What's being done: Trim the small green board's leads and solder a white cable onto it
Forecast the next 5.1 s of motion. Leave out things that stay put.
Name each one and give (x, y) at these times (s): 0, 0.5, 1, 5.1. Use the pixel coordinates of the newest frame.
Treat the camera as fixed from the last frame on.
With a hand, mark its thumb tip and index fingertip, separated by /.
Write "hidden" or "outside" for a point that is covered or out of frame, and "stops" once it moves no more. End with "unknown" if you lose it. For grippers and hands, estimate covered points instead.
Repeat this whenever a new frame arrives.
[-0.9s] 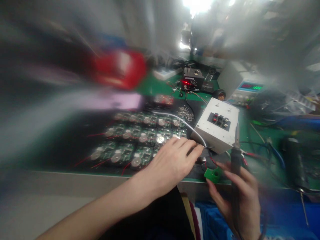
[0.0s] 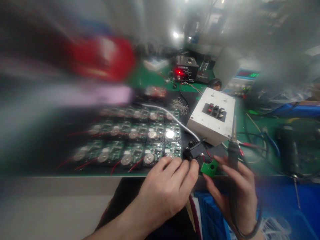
thin solder wire: hidden (192, 182) (183, 181) (183, 177)
left hand: (190, 175)/(196, 163) (180, 197)/(192, 190) (191, 198)/(199, 193) (195, 195)/(204, 190)

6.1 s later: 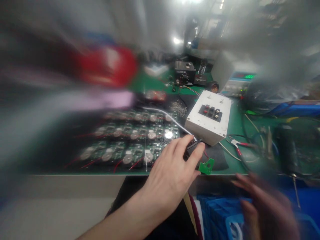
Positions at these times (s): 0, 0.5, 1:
soldering iron: (255, 180) (235, 152) (244, 150)
left hand: (193, 169)/(203, 147) (186, 157)/(199, 142) (203, 155)/(202, 139)
right hand: (225, 194)/(238, 182) (210, 172)/(219, 160) (212, 171)/(223, 159)

